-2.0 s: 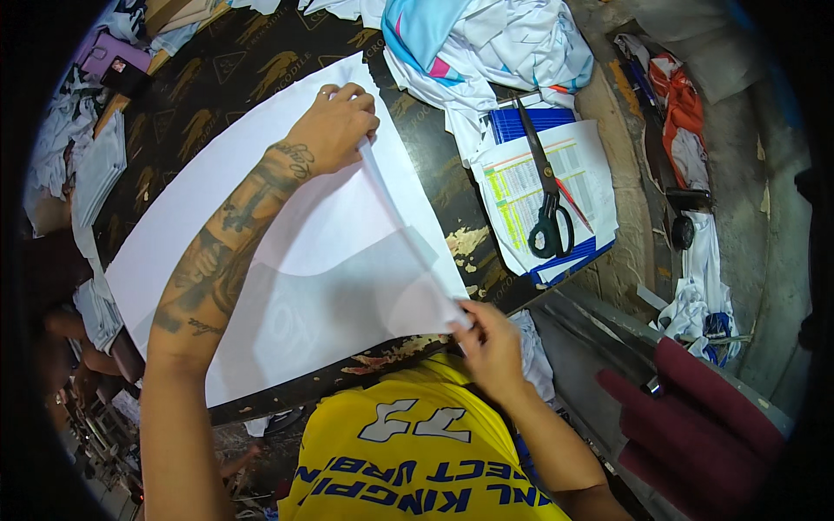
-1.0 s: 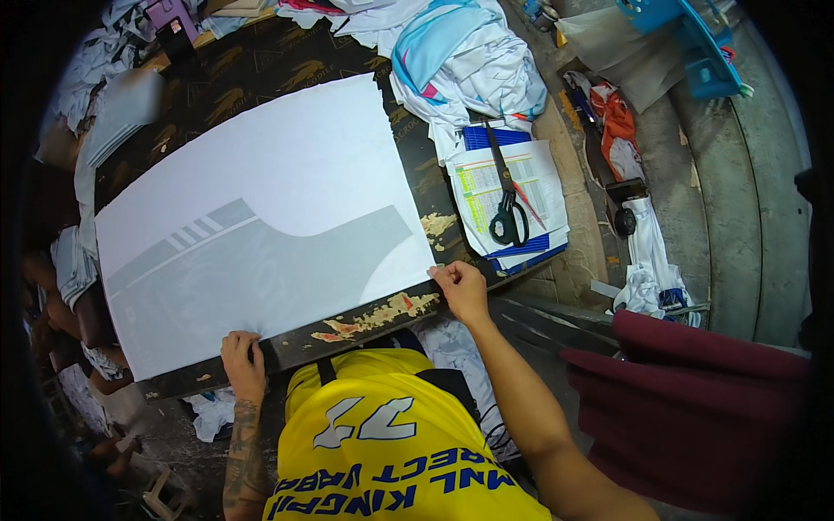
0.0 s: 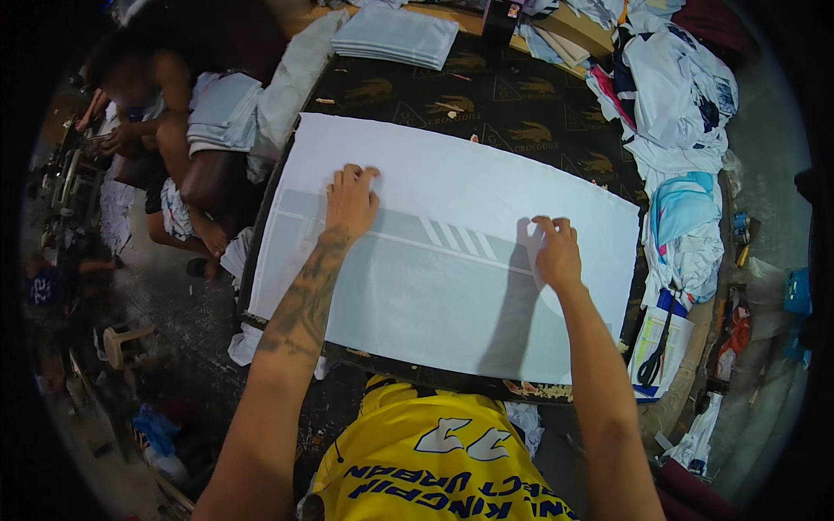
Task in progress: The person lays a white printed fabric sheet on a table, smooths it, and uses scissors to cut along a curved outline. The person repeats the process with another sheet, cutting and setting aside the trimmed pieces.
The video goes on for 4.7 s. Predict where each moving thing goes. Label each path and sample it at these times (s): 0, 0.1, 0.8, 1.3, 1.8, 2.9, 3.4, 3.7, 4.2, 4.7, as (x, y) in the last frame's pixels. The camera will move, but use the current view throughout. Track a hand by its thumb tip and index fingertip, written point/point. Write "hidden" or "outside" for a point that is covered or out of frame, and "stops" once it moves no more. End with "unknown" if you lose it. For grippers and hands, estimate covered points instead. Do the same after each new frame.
white fabric sheet with grey printed panel: (437, 280) (440, 278) (419, 270) (435, 262) (435, 262) (485, 286) (504, 296) (517, 302) (538, 312) (558, 316)
large scissors with dark green handles: (661, 344) (661, 344) (661, 344) (661, 344) (659, 343) (570, 405) (542, 403) (547, 392) (547, 374) (604, 425)
small white corner offcut: hidden hidden hidden hidden hidden hidden hidden hidden (581, 371) (565, 420)
left hand: (372, 193)/(368, 171) (371, 177)/(364, 157) (261, 309)/(254, 307) (317, 248)/(286, 208) (531, 377)/(539, 369) (542, 381)/(549, 374) (539, 374)/(545, 371) (539, 370)/(545, 370) (531, 351)/(546, 362) (550, 431)/(561, 427)
right hand: (553, 255)/(542, 223) (559, 241)/(551, 216) (507, 365)/(502, 380) (550, 377)/(559, 383) (634, 366)/(649, 361) (527, 440)/(527, 435) (495, 432)/(490, 435) (505, 408)/(484, 417) (514, 364)/(492, 379) (570, 459)/(564, 468)

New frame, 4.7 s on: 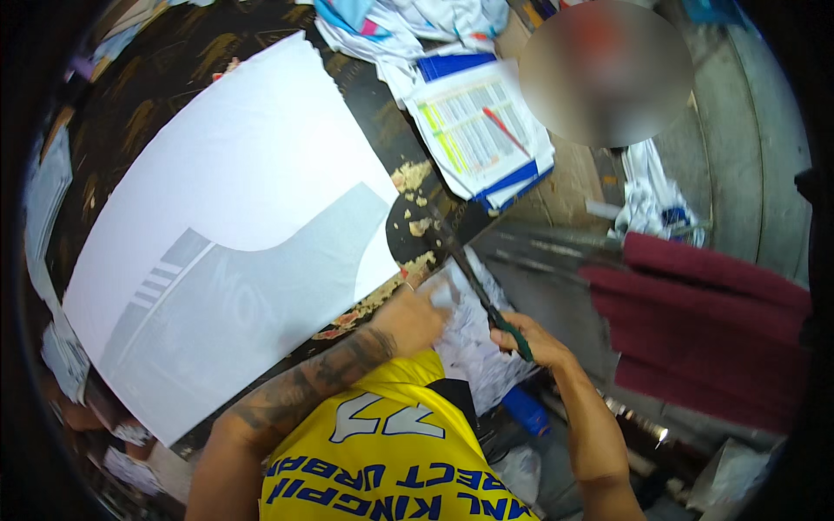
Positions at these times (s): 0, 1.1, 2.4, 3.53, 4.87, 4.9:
white fabric sheet with grey printed panel: (235, 280) (235, 280) (227, 300) (207, 315) (156, 304) (151, 307)
large scissors with dark green handles: (474, 284) (431, 217) (387, 167) (356, 215) (227, 259) (238, 255)
left hand: (429, 325)/(442, 306) (381, 256)/(381, 236) (420, 245)/(395, 219) (421, 249)/(401, 224) (293, 327)/(285, 302) (273, 312)/(262, 288)
right hand: (482, 335)/(492, 341) (469, 266)/(496, 271) (451, 169)/(455, 129) (420, 232)/(430, 187) (293, 308)/(345, 298) (302, 294)/(355, 283)

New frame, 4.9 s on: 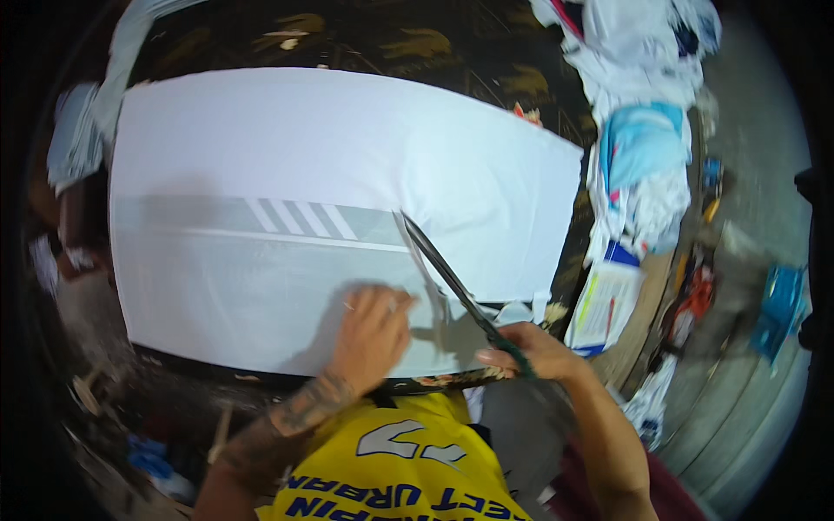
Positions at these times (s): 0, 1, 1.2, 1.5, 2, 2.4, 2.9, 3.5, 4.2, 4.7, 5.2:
white fabric sheet with grey printed panel: (332, 267) (301, 257) (284, 254) (281, 254) (286, 254) (283, 255) (285, 250) (299, 246) (299, 277) (332, 260) (323, 256)
large scissors with dark green handles: (469, 302) (442, 210) (413, 201) (383, 200) (356, 195) (320, 183) (255, 175) (177, 168) (512, 378) (439, 401) (398, 406)
large white fabric offcut: hidden hidden hidden hidden hidden hidden hidden (183, 122) (551, 243) (519, 507) hidden
left hand: (401, 333)/(409, 307) (396, 281)/(397, 248) (405, 285)/(403, 251) (412, 287)/(408, 248) (415, 286)/(412, 248) (420, 287)/(415, 251) (424, 291)/(422, 252) (428, 274)/(427, 243) (533, 234)/(533, 197) (493, 293)/(508, 268) (437, 340)/(444, 329)
right hand: (467, 353)/(490, 361) (475, 260)/(506, 228) (455, 255)/(488, 221) (417, 257)/(460, 224) (394, 246)/(441, 214) (350, 240)/(393, 205) (277, 228)/(320, 183) (198, 206)/(233, 164) (478, 410)/(475, 427) (405, 427)/(402, 441) (364, 433)/(365, 428)

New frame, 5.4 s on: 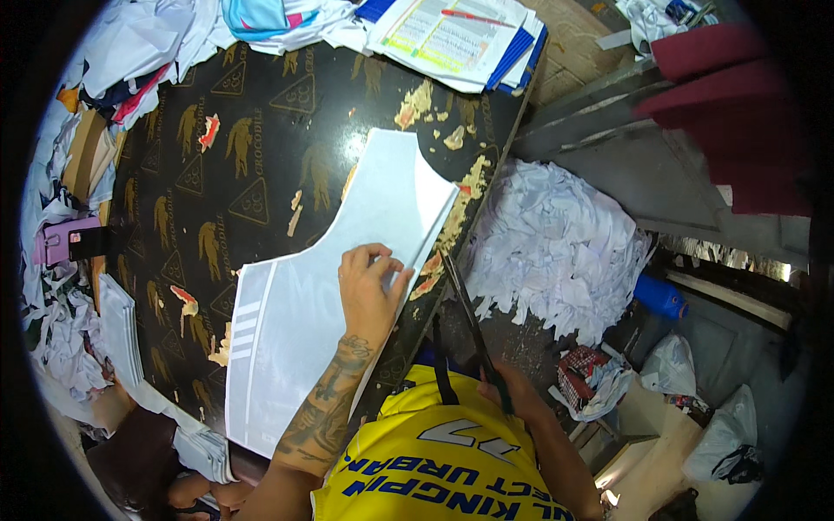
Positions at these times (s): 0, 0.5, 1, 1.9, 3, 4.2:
white fabric sheet with grey printed panel: (313, 319) (320, 312) (320, 311) (326, 327) (325, 313) (286, 329)
large scissors with dark green handles: (476, 332) (435, 293) (431, 294) (415, 249) (454, 125) (474, 127)
left hand: (409, 277)/(397, 270) (358, 275)/(344, 258) (361, 280)/(340, 255) (360, 293)/(339, 265) (302, 384)/(273, 409) (425, 219)/(416, 216)
right hand: (473, 386)/(484, 380) (422, 347)/(440, 343) (411, 346)/(432, 359) (384, 305)/(408, 325) (481, 159)/(517, 159) (514, 157)/(541, 147)

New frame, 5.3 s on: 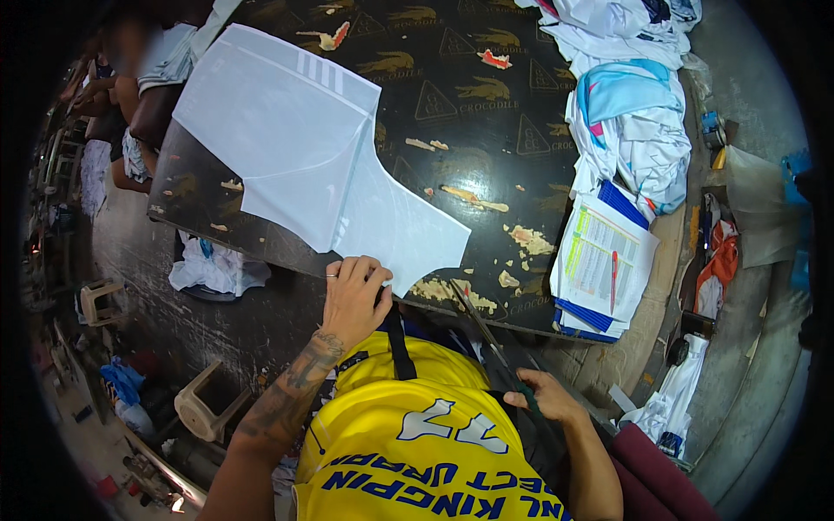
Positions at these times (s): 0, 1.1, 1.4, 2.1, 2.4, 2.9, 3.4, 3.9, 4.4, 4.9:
white fabric sheet with grey printed panel: (293, 150) (311, 150) (311, 143) (301, 131) (293, 133) (300, 141) (295, 142) (273, 116) (283, 113) (282, 112)
large scissors with dark green handles: (495, 349) (432, 305) (429, 296) (420, 265) (500, 277) (489, 266) (482, 280) (410, 233) (393, 228) (374, 212)
left hand: (383, 288)/(388, 273) (383, 286)/(388, 270) (384, 289)/(390, 272) (387, 291)/(391, 273) (422, 282)/(427, 238) (428, 297)/(436, 256) (306, 193)/(296, 179) (362, 216)/(368, 200) (354, 210)/(360, 194) (336, 210)/(347, 198)
right hand: (501, 396)/(511, 391) (421, 364)/(453, 375) (415, 351)/(444, 363) (404, 321)/(435, 338) (509, 332)/(522, 336) (496, 310)/(517, 305) (484, 328)/(495, 319) (402, 287)/(429, 295) (374, 283)/(401, 299) (343, 264)/(370, 290)

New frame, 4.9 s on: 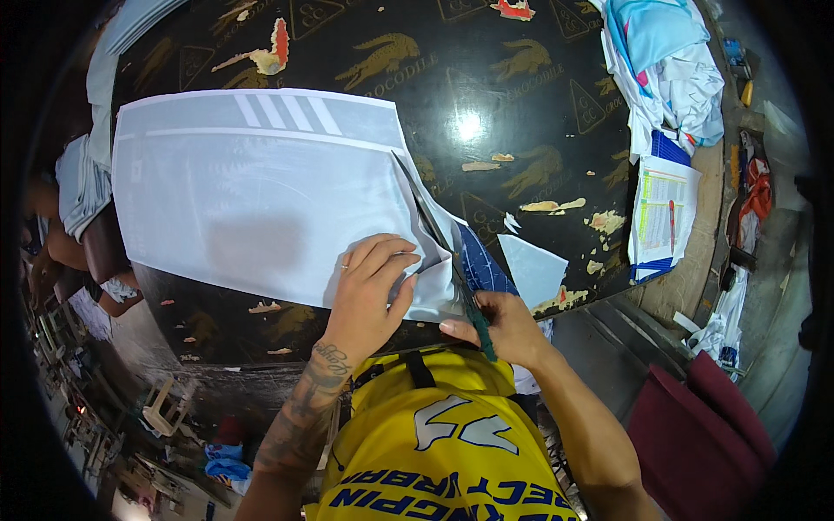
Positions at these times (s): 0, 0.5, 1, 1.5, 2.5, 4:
white fabric sheet with grey printed panel: (274, 208) (270, 195) (270, 189) (270, 192) (289, 219) (297, 242)
large scissors with dark green handles: (450, 260) (430, 232) (415, 210) (416, 203) (630, 218) (630, 218)
small triangular fabric offcut: (532, 270) (532, 270) (532, 270) (532, 270) (532, 270) (548, 305)
left hand: (410, 281)/(414, 262) (405, 284)/(414, 269) (403, 292)/(411, 268) (401, 286)/(411, 266) (378, 263)/(362, 252) (390, 270)/(369, 263)
right hand: (444, 330)/(474, 332) (420, 311)/(452, 318) (401, 295)/(438, 305) (409, 274)/(436, 290) (573, 252)/(579, 237) (571, 291)/(569, 286)

